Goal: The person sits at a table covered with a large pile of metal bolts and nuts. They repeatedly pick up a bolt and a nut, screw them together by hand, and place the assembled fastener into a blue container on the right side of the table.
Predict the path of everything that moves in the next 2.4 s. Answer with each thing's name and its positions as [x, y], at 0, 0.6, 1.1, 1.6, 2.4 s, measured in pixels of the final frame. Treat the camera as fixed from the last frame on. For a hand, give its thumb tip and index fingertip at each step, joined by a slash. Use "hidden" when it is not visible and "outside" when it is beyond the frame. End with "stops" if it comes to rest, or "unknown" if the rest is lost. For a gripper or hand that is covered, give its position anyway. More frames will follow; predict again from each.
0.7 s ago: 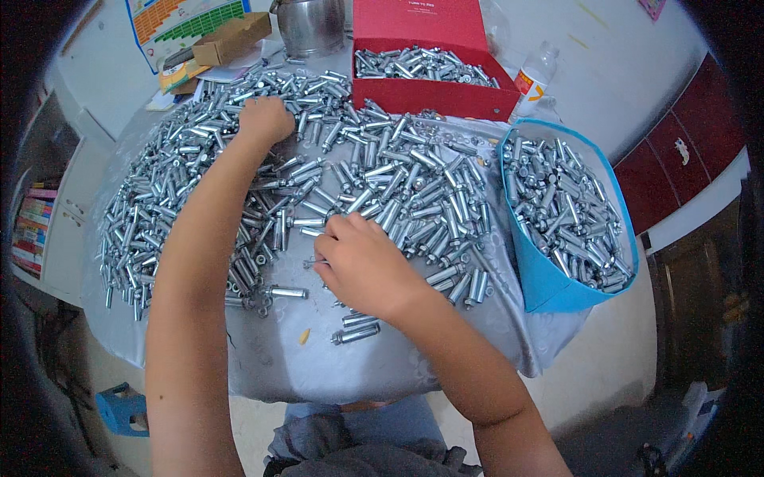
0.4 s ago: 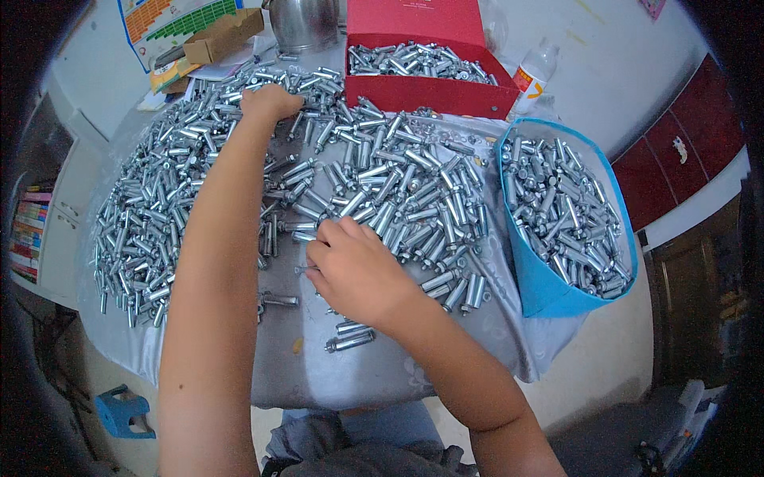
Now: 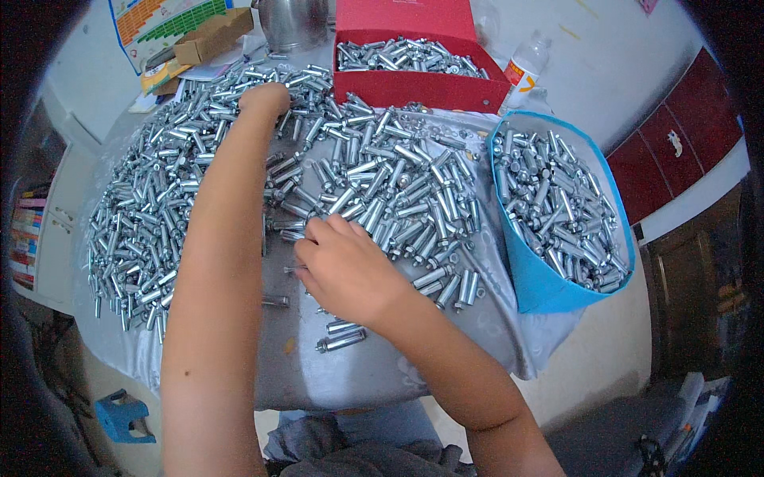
silver metal sleeve: hidden hidden [275, 209] [268, 235] [284, 211]
silver threaded bolt: [292, 271] [290, 269] [313, 203] [311, 199] [307, 204]
left hand: [278, 101]/[273, 97] [261, 84]/[251, 99] [292, 214]/[282, 210] [262, 214]/[290, 223] [261, 209]/[283, 203]
right hand: [305, 271]/[310, 258] [307, 268]/[307, 260] [320, 210]/[329, 202] [311, 192]/[313, 178] [304, 209]/[312, 172]

